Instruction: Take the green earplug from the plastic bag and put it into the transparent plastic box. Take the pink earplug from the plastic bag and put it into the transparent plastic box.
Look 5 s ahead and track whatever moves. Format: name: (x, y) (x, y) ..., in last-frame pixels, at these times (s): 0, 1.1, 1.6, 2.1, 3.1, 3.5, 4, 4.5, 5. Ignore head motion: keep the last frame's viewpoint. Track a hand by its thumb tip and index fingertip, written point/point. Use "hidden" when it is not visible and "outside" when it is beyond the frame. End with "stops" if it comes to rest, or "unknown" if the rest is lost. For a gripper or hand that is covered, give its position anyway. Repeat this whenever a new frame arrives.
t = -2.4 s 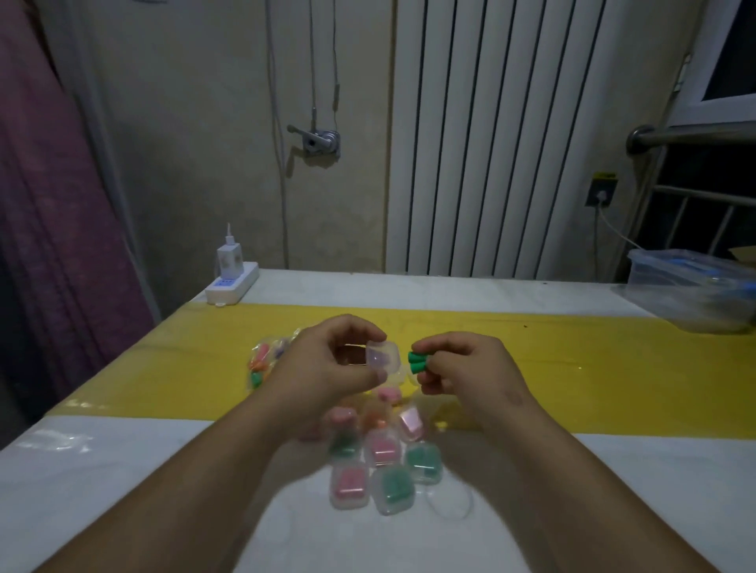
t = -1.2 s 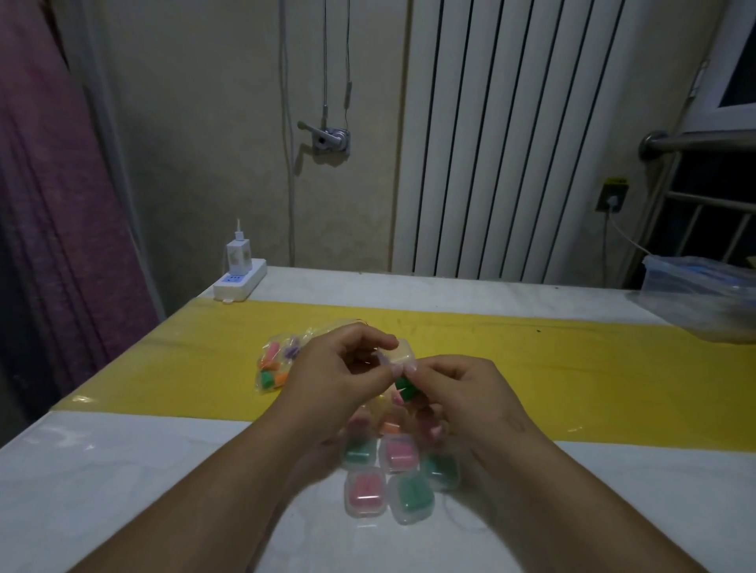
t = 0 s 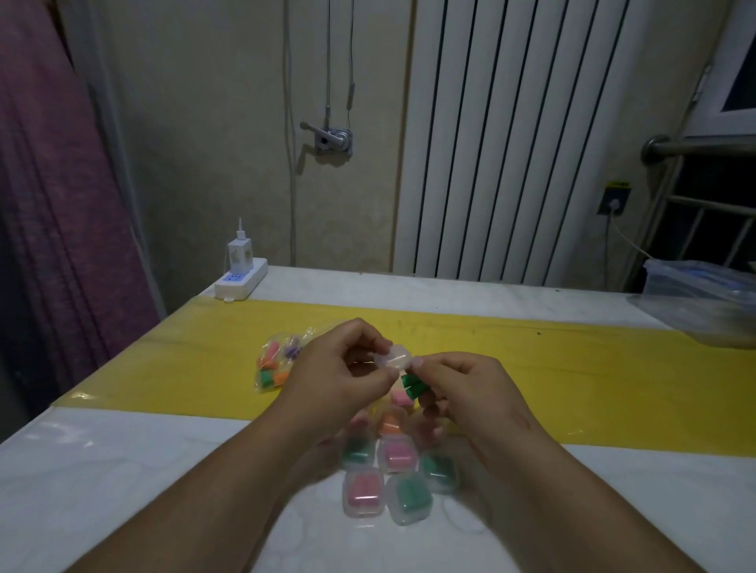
green earplugs: (415, 385) (421, 397) (431, 352) (405, 361) (412, 358) (404, 362) (458, 401) (449, 446) (449, 446)
small transparent plastic box: (395, 358) (391, 359) (386, 364) (379, 365) (412, 358) (405, 361) (457, 399) (448, 444) (448, 444)
clear plastic bag of earplugs: (281, 359) (281, 359) (281, 359) (281, 359) (281, 359) (281, 359) (281, 359) (282, 360) (387, 368)
pink earplugs: (270, 352) (270, 352) (270, 352) (270, 352) (270, 352) (270, 352) (270, 352) (270, 355) (388, 372)
left hand: (401, 369)/(389, 354) (376, 342)/(396, 324) (395, 377)/(401, 342) (410, 388)/(407, 347) (403, 365)/(403, 347) (394, 368)/(393, 343) (363, 349)/(372, 344) (362, 360)/(359, 340) (361, 347)/(396, 329)
right hand: (408, 360)/(401, 377) (419, 380)/(417, 394) (439, 350)/(433, 342) (411, 360)/(412, 358) (417, 351)/(422, 345) (408, 351)/(406, 351) (454, 387)/(456, 377) (440, 383)/(454, 397) (416, 352)/(401, 342)

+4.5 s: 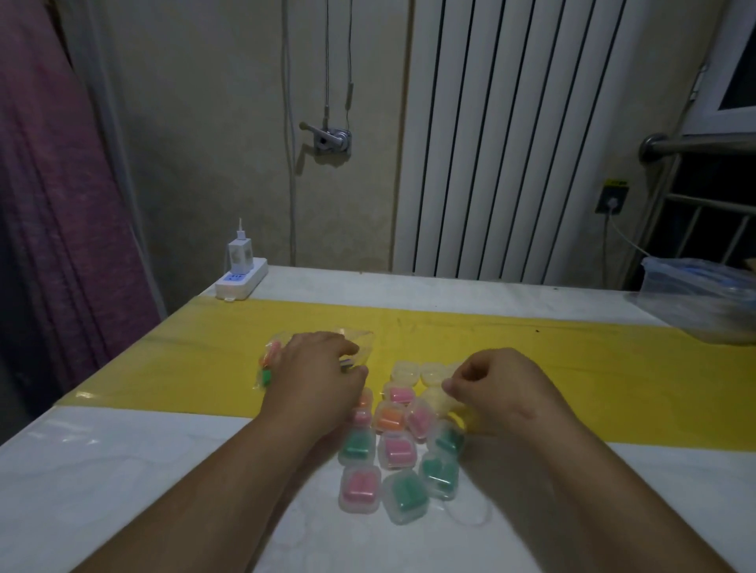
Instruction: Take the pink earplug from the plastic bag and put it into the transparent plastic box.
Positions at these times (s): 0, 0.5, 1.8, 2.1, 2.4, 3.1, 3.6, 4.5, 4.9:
clear plastic bag of earplugs: (283, 358) (387, 364) (381, 371) (378, 370) (378, 371) (384, 365) (391, 369) (357, 352) (310, 355)
pink earplugs: (272, 353) (388, 369) (363, 356) (360, 352) (366, 357) (370, 345) (375, 360) (434, 354) (463, 353)
left hand: (363, 358)/(359, 338) (361, 344)/(396, 327) (366, 354)/(350, 347) (356, 347)/(351, 338) (358, 361)/(361, 350) (373, 343)/(368, 349) (371, 359)/(378, 363) (334, 327)/(338, 314) (414, 365)/(415, 360)
right hand: (440, 380)/(454, 393) (415, 349)/(400, 340) (419, 394)/(409, 399) (408, 381)/(397, 387) (398, 372)/(397, 392) (404, 369)/(388, 374) (379, 357)/(388, 364) (436, 362)/(446, 356) (457, 361)/(468, 365)

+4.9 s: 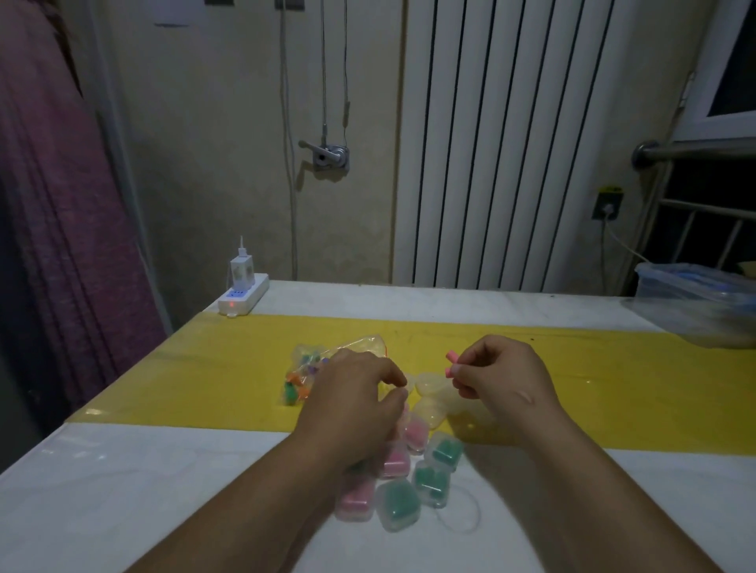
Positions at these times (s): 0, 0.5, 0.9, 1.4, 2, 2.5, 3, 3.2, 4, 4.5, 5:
pink earplugs: (452, 364) (455, 369) (463, 354) (410, 384) hidden hidden (406, 388) (404, 391) (406, 388) (404, 398) (411, 397)
small transparent plastic box: (406, 383) (418, 381) (427, 380) (382, 374) (377, 381) (382, 376) (389, 366) (387, 367) (382, 375) (390, 372) (378, 374)
left hand: (406, 376)/(408, 371) (438, 389)/(417, 386) (437, 383)/(429, 361) (378, 399)/(382, 357) (379, 403)/(378, 369) (394, 382)/(398, 362) (385, 385)/(390, 367) (397, 383)/(391, 365) (399, 373)/(404, 361) (396, 375)/(388, 366) (354, 370)/(383, 348)
right hand: (450, 371)/(460, 375) (456, 374)/(465, 376) (463, 350)/(471, 351) (408, 378)/(412, 381) (395, 389)/(383, 381) (398, 376)/(390, 376) (408, 370)/(401, 393) (401, 372)/(393, 388) (404, 368)/(397, 384) (395, 373)/(395, 402) (400, 374)/(393, 383)

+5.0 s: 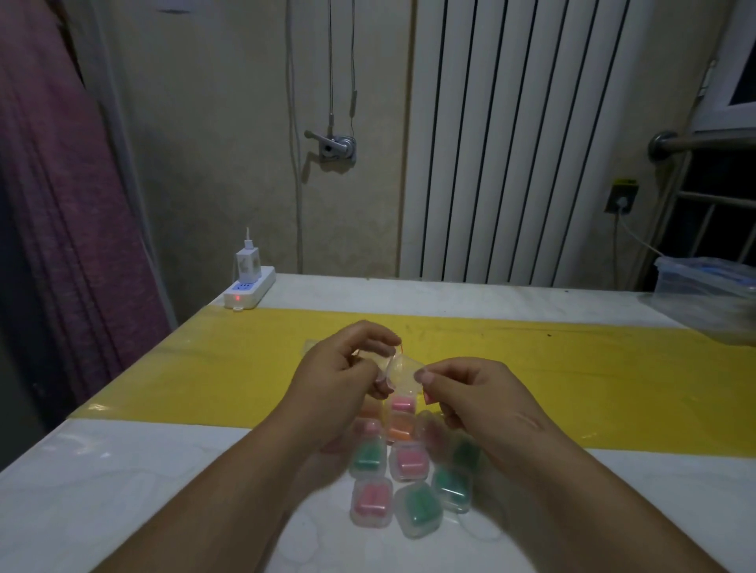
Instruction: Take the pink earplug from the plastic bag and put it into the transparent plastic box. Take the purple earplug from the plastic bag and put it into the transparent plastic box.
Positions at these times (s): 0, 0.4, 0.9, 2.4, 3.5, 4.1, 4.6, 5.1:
clear plastic bag of earplugs: (311, 351) (311, 351) (311, 351) (311, 351) (369, 359) (366, 365) (384, 381) (392, 372)
pink earplugs: (429, 396) (438, 363) (408, 372) (412, 369) (467, 359) (454, 417) (454, 417) hidden
small transparent plastic box: (395, 371) (396, 372) (386, 374) (412, 368) (467, 357) (453, 416) (453, 416) hidden
purple earplugs: hidden hidden hidden hidden hidden hidden (379, 384) (373, 355)
left hand: (368, 367)/(400, 343) (403, 387)/(412, 349) (415, 398)/(416, 355) (401, 369)/(410, 339) (352, 354)/(370, 338) (345, 355)/(353, 355) (329, 337)/(345, 335) (368, 355)/(360, 365)
right hand: (418, 372)/(410, 380) (439, 351)/(442, 351) (412, 370)/(411, 369) (416, 362)/(423, 357) (460, 348)/(465, 347) (439, 355)/(441, 367) (440, 364)/(430, 375) (424, 383)/(423, 387)

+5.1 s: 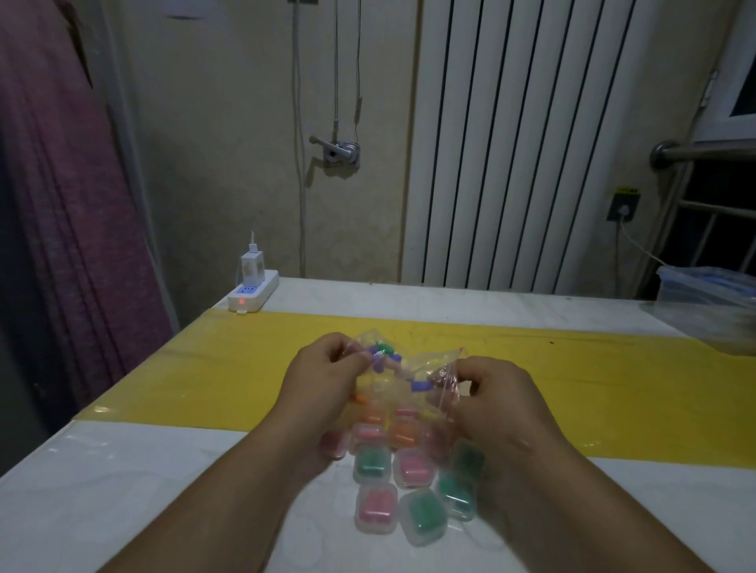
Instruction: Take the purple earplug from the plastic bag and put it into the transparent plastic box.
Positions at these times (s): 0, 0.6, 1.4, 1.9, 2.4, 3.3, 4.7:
clear plastic bag of earplugs: (399, 378) (406, 378) (410, 384) (413, 388) (415, 386) (419, 388) (380, 356)
purple earplugs: (378, 360) (394, 356) (391, 371) (403, 377) (406, 376) (415, 372) (484, 362)
left hand: (372, 360)/(365, 370) (383, 386)/(399, 343) (390, 357)/(393, 359) (398, 374)/(404, 375) (397, 374)/(391, 368) (394, 382)/(393, 369) (376, 337)/(386, 320)
right hand: (428, 390)/(428, 394) (426, 378)/(427, 393) (414, 382)/(401, 369) (399, 382)/(396, 378) (403, 376)/(402, 362) (402, 380)/(408, 369) (492, 358)/(482, 358)

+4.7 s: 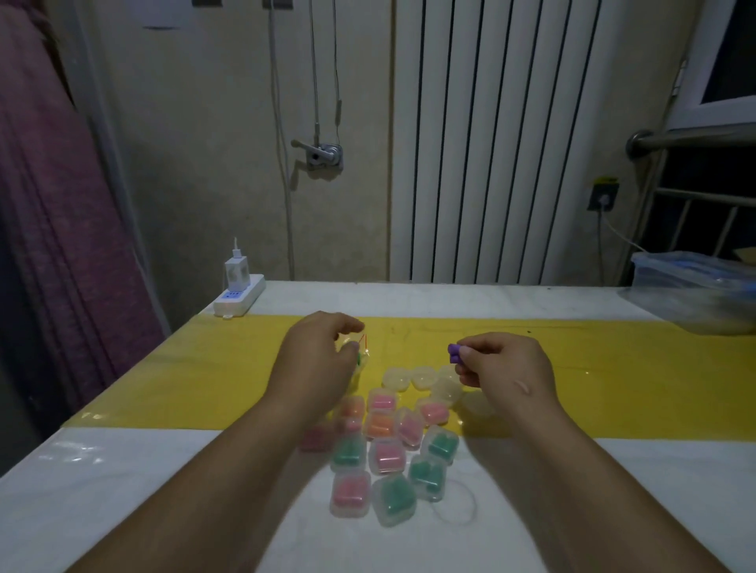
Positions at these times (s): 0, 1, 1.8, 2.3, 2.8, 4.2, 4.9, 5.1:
clear plastic bag of earplugs: (354, 352) hidden (277, 380) stops
purple earplugs: (455, 353) (414, 373) (405, 383) (411, 384) (394, 387) (401, 391) (408, 389) (409, 381)
small transparent plastic box: (397, 378) (379, 361) (387, 364) (391, 377) (382, 362) (387, 362) (392, 357) (384, 350)
left hand: (351, 334)/(360, 317) (369, 371)/(389, 347) (381, 391)/(386, 340) (389, 391)/(381, 367) (383, 375)/(381, 354) (390, 357)/(373, 370) (385, 344)/(376, 361) (351, 350)/(362, 319)
right hand: (463, 348)/(452, 349) (428, 375)/(406, 369) (399, 352)/(392, 377) (404, 354)/(398, 379) (389, 366)/(382, 379) (394, 368)/(389, 389) (402, 365)/(394, 386) (407, 368)/(398, 380)

